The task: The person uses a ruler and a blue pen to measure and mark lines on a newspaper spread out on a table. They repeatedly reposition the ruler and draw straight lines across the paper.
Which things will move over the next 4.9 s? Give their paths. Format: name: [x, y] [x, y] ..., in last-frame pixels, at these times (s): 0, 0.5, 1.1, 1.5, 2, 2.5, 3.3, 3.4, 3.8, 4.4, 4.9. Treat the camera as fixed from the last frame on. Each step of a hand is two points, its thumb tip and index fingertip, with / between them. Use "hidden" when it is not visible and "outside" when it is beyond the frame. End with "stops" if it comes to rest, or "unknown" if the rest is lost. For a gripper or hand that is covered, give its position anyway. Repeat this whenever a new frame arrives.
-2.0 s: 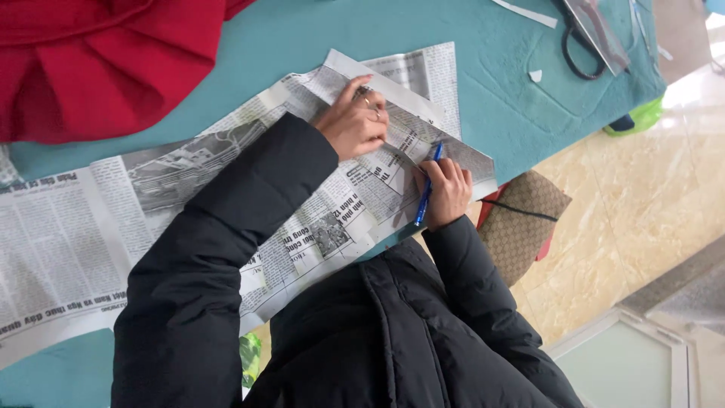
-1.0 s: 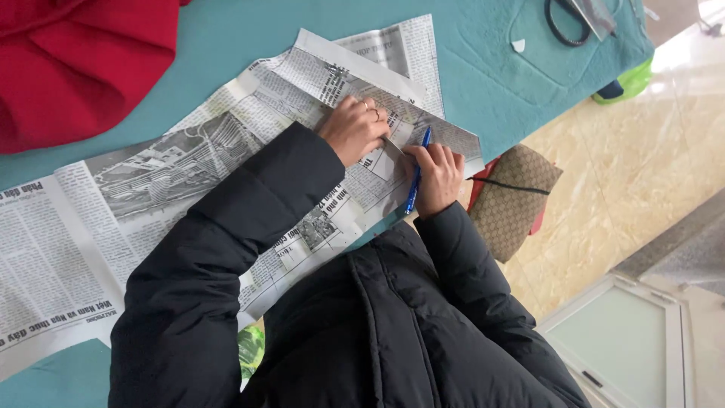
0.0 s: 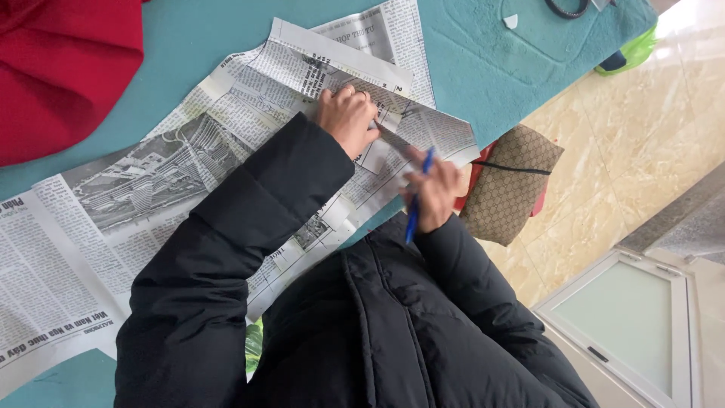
blue pen: [418, 195] [412, 188] [415, 163] [413, 159] [412, 158] [410, 158] [414, 161] [421, 161] [399, 187] stops
left hand: [377, 128]/[369, 122] [379, 131]/[373, 118] [380, 125]/[376, 130] [385, 135]/[381, 132] [383, 135]/[381, 131] [386, 134]/[385, 130] [386, 123]/[385, 128] [385, 127]/[385, 127] [384, 135]/[384, 126] [383, 135]/[388, 101] [377, 164]/[387, 135]
right hand: [398, 186]/[406, 179] [392, 172]/[405, 177] [413, 149]/[407, 155] [407, 151]/[405, 144] [397, 148]/[403, 144] [396, 147]/[405, 145] [403, 145]/[406, 144] [409, 145]/[411, 144] [385, 178]/[389, 179] [375, 183]/[391, 179] [368, 188]/[391, 182]

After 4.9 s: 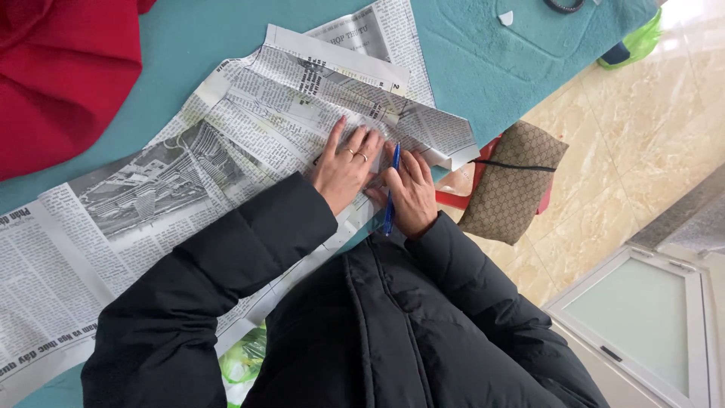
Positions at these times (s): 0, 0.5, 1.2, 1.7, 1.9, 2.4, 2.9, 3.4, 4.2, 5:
blue pen: [392, 189] [403, 188] [431, 196] [432, 110] [428, 121] [430, 95] [424, 124] [419, 120] [384, 75] [509, 119]
taped newspaper pattern: [210, 198] [211, 199] [215, 204] [231, 202] [233, 200] [234, 200] [232, 201] stops
left hand: [374, 167]/[383, 138] [377, 172]/[383, 139] [389, 165]/[389, 128] [390, 166]/[382, 130] [390, 165]/[383, 131] [390, 167]/[392, 127] [392, 168]/[386, 134] [395, 166]/[384, 136] [394, 165]/[396, 123] [382, 155]/[391, 129]
right hand: [365, 191]/[388, 185] [381, 184]/[401, 183] [405, 192]/[427, 191] [410, 116]/[427, 106] [411, 119]/[425, 118] [409, 102]/[425, 91] [407, 125]/[418, 124] [403, 116]/[411, 120] [365, 93]/[378, 76] [489, 107]/[462, 92]

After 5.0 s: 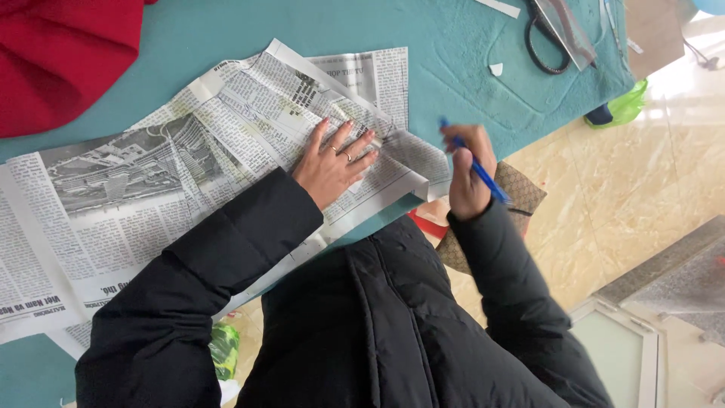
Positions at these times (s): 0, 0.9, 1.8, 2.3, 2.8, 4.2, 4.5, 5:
blue pen: [476, 165] [423, 171] [422, 168] [422, 168] [419, 167] [421, 169] [423, 166] [427, 161]
left hand: [361, 177]/[372, 154] [368, 153]/[363, 153] stops
right hand: [458, 151]/[438, 132] [393, 164]/[398, 163] [393, 164]/[399, 161] [397, 161]/[403, 162] [391, 162]/[397, 160] [393, 164]/[399, 161] [396, 158]/[400, 157] [400, 152]/[405, 153]

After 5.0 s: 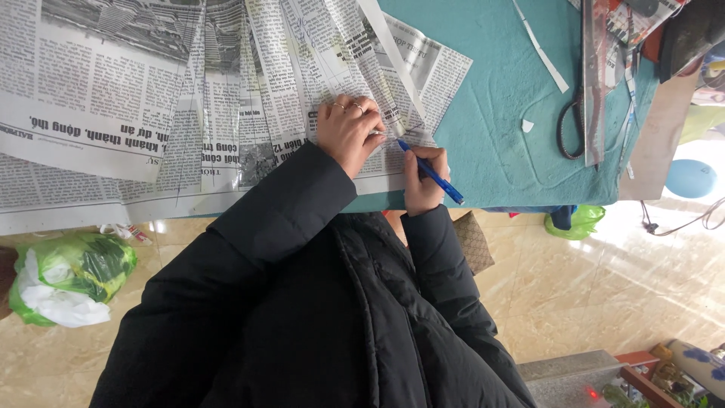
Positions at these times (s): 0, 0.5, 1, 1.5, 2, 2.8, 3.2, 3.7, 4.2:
blue pen: [431, 172] [426, 176] [426, 175] [407, 186] [398, 187] [403, 188] [404, 187] [392, 186] [363, 194]
taped newspaper pattern: [199, 96] [199, 97] [200, 97] [200, 99] [199, 100] [203, 110] [206, 105] [191, 89] [154, 54]
left hand: [384, 141]/[378, 133] [381, 142]/[377, 132] [380, 142]/[378, 132] [379, 143]/[380, 130] [367, 144]/[374, 113] [361, 136]/[363, 90] [357, 148]/[370, 119] [337, 141]/[359, 121] [303, 150]/[343, 124]
right hand: [412, 152]/[415, 156] [404, 156]/[409, 157] [409, 152]/[411, 157] [393, 168]/[389, 161] [382, 177]/[387, 177] [387, 178]/[396, 181] [385, 178]/[393, 178] [372, 176]/[386, 177] [320, 189]/[359, 187]

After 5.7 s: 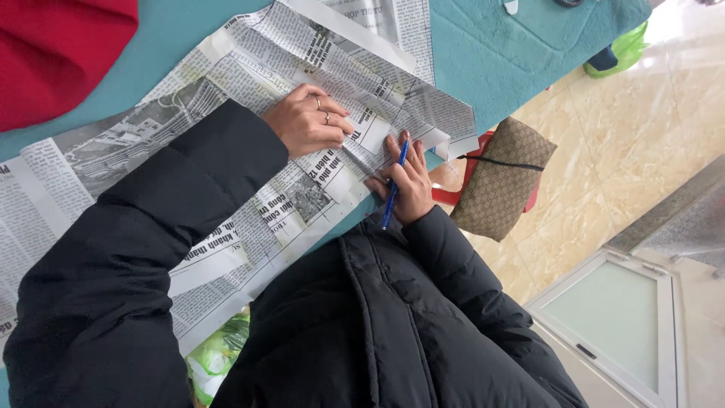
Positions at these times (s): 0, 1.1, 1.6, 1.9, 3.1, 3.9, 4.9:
blue pen: [394, 185] [382, 187] [384, 189] [384, 189] [385, 190] [383, 189] [383, 196]
left hand: [345, 141]/[335, 139] [343, 149]/[342, 141] [349, 143]/[340, 140] [341, 154]/[337, 143] [342, 130]/[336, 139] [359, 152]/[353, 151] [356, 150]/[349, 155]

